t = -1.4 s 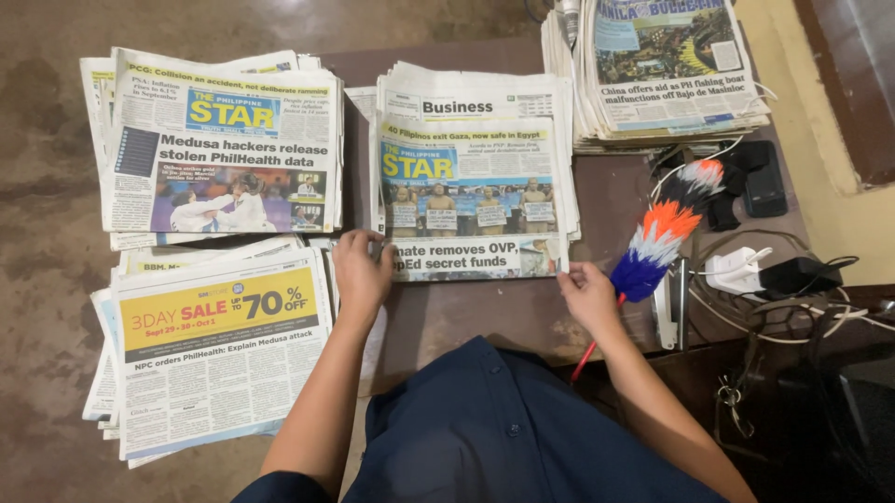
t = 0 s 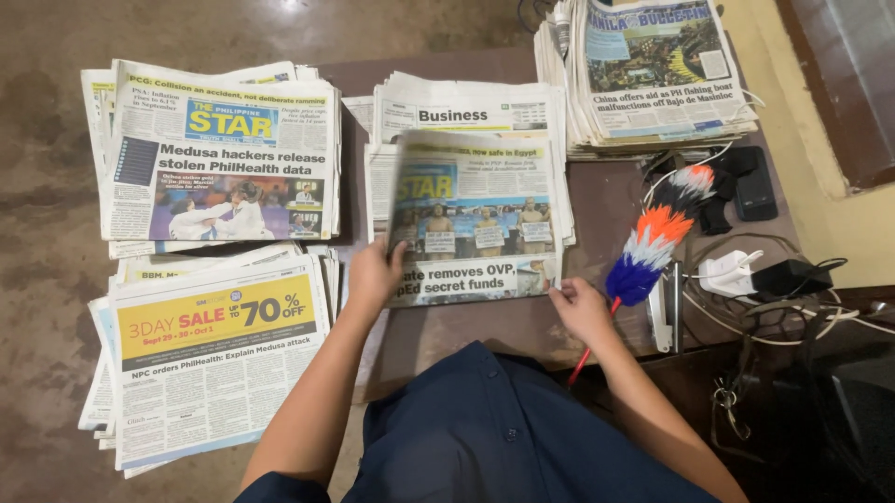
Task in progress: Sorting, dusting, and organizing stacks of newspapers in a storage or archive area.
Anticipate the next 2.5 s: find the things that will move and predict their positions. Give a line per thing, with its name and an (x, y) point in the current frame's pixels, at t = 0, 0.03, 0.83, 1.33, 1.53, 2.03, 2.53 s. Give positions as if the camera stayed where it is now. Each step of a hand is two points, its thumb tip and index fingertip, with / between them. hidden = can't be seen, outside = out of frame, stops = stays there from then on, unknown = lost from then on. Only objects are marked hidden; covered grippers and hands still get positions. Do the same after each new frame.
Philippine Star newspaper with 'Senate removes OVP' headline: (471, 224) (476, 227) (486, 251) (468, 225) (464, 244) stops
left hand: (408, 251)/(399, 253) (406, 255)/(404, 249) (415, 232)/(410, 238) (409, 259)/(393, 274) (403, 272)/(392, 284) stops
right hand: (552, 289)/(563, 285) (553, 285)/(565, 283) (610, 238)/(598, 240) (546, 267)/(552, 269) (541, 279)/(550, 279) stops

